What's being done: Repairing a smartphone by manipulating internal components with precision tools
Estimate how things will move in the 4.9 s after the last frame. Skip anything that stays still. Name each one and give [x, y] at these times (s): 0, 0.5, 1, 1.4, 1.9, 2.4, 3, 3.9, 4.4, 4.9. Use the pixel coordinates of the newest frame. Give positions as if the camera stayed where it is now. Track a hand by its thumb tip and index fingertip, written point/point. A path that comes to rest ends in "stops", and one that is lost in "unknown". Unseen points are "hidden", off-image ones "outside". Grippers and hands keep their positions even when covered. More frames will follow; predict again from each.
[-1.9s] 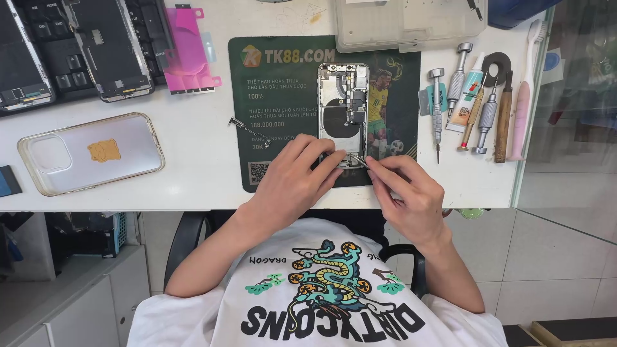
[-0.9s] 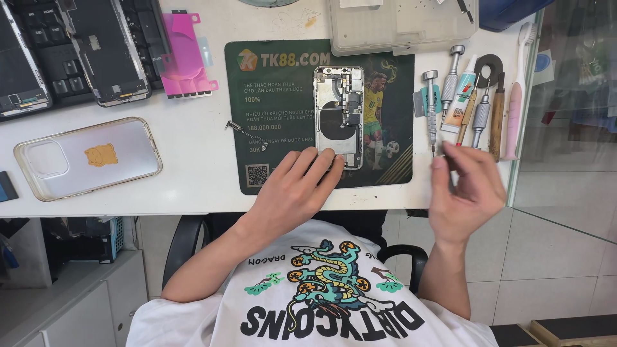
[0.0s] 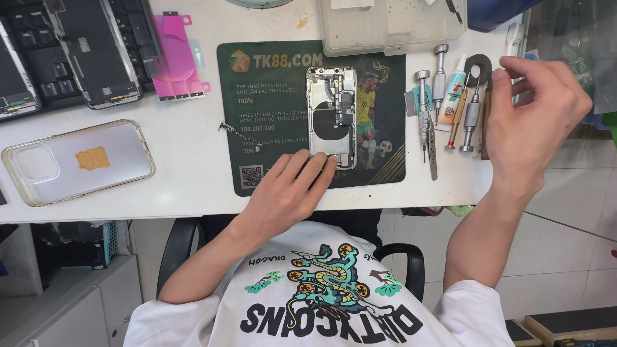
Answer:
thick silver precision screwdriver: [439, 85] [437, 84] [468, 73] [467, 128] [529, 69] [526, 60] [519, 61] [497, 78] [520, 60] [565, 16]
left hand: [323, 165]/[331, 159] [330, 169]/[331, 156] [331, 168]/[333, 155] [331, 167]/[333, 155] [331, 169]/[333, 156] [330, 171]/[333, 156] [331, 170]/[333, 156] [331, 170]/[332, 157] [330, 171]/[333, 156] [314, 169]/[319, 164]
right hand: [501, 69]/[500, 63] [438, 66]/[446, 61] [477, 46]/[482, 55] [467, 136]/[469, 121] [526, 63]/[562, 50] [520, 53]/[576, 20] [516, 54]/[568, 19] [487, 68]/[511, 52] [518, 57]/[531, 33] [564, 8]/outside

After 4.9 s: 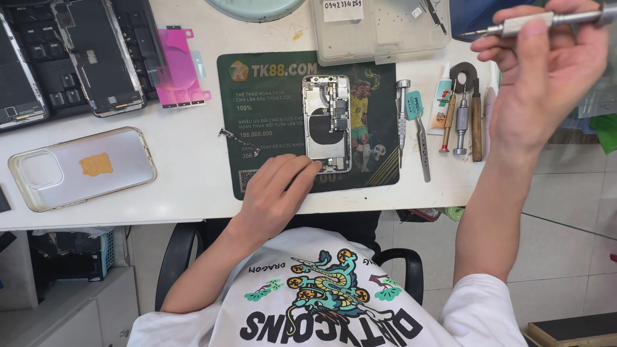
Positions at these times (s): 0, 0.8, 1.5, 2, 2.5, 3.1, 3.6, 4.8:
thick silver precision screwdriver: [532, 23] outside [414, 54] [365, 146] [363, 147] [361, 148] [361, 149] [332, 154]
left hand: [310, 170]/[315, 166] [304, 169]/[300, 170] [304, 166]/[307, 163] [321, 166]/[320, 157] [319, 163]/[322, 161] [319, 164]/[322, 161] [320, 167]/[320, 155] [307, 172]/[315, 171]
right hand: [534, 17]/[553, 9] outside [402, 54]/[440, 9] [364, 145]/[389, 113] [360, 147]/[385, 115] [358, 147]/[383, 115] [359, 148]/[384, 116] [324, 155]/[334, 127]

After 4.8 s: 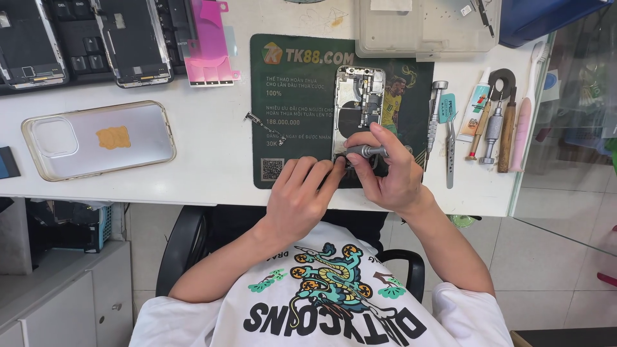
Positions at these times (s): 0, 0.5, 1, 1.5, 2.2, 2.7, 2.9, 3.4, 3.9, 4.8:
thick silver precision screwdriver: [364, 151] [351, 159] [336, 162] [339, 162] hidden hidden hidden hidden hidden hidden
left hand: [333, 167]/[342, 167] [335, 167]/[339, 166] [334, 170]/[337, 171] [334, 169]/[330, 172] [330, 168]/[328, 175] [329, 169]/[336, 165] [330, 170]/[328, 180] stops
right hand: [354, 151]/[371, 124] [350, 161]/[343, 149] [358, 166]/[331, 169] [334, 167]/[337, 149] [329, 164]/[345, 148] [355, 165]/[337, 154] [337, 167]/[346, 152] [332, 158]/[367, 166] [352, 155]/[352, 164] [346, 159]/[353, 167]

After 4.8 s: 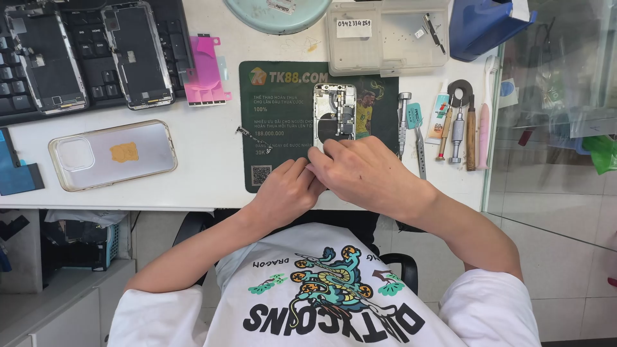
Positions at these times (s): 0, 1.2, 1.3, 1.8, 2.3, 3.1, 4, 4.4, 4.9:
thick silver precision screwdriver: hidden [343, 154] [421, 93] [435, 13] [439, 14] [382, 78] [385, 81] stops
left hand: [320, 176]/[309, 183] [324, 172]/[319, 167] [327, 179]/[319, 169] [319, 123]/[307, 119] [331, 101]/[331, 102] [344, 100]/[340, 100] stops
right hand: [325, 161]/[330, 168] [333, 162]/[325, 121] [394, 96]/[441, 58] [428, 8]/outside [437, 7]/outside [378, 82]/[408, 37] [384, 82]/[416, 37] [383, 83]/[413, 40] [389, 80]/[420, 37]

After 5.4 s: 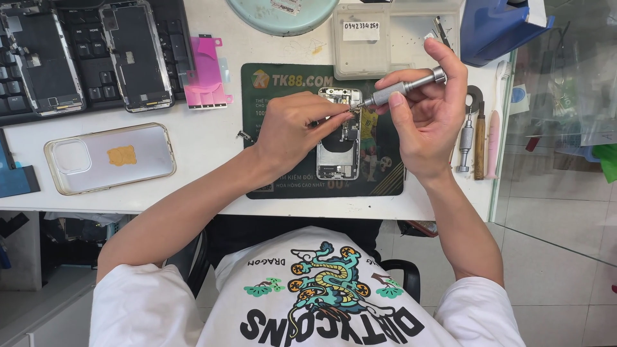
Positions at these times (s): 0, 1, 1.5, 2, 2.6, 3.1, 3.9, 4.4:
thick silver precision screwdriver: [393, 93] [390, 95] [391, 95] [391, 94] [389, 96] [365, 159] [342, 160] [340, 160]
left hand: [349, 117]/[350, 110] [350, 119]/[348, 113] [350, 119]/[348, 114] [349, 118]/[348, 115] [347, 121]/[346, 109] [329, 183]/[326, 155] [330, 181]/[320, 161] [330, 181]/[319, 163]
right hand: [395, 92]/[429, 47] [391, 94]/[422, 50] [393, 95]/[424, 52] [392, 94]/[423, 51] [389, 96]/[420, 53] [360, 165]/[389, 131] [335, 161]/[344, 133] [335, 162]/[341, 134]

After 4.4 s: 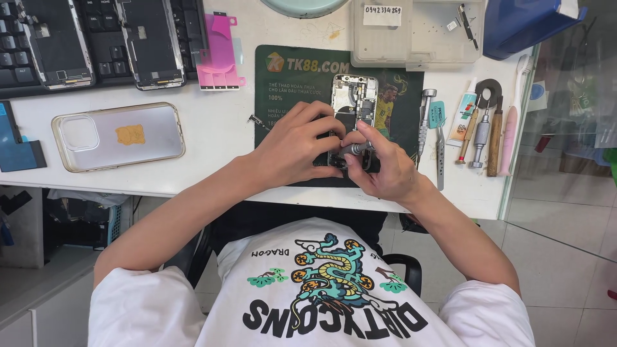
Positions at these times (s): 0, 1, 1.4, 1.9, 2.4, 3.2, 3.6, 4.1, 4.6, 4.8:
thick silver precision screwdriver: [353, 149] [338, 164] hidden hidden hidden hidden hidden hidden hidden hidden
right hand: [347, 152]/[356, 123] [336, 162]/[347, 160] [332, 158]/[339, 150] [329, 158]/[338, 152] [326, 162]/[339, 155] [332, 162]/[338, 155] [325, 160]/[333, 156] stops

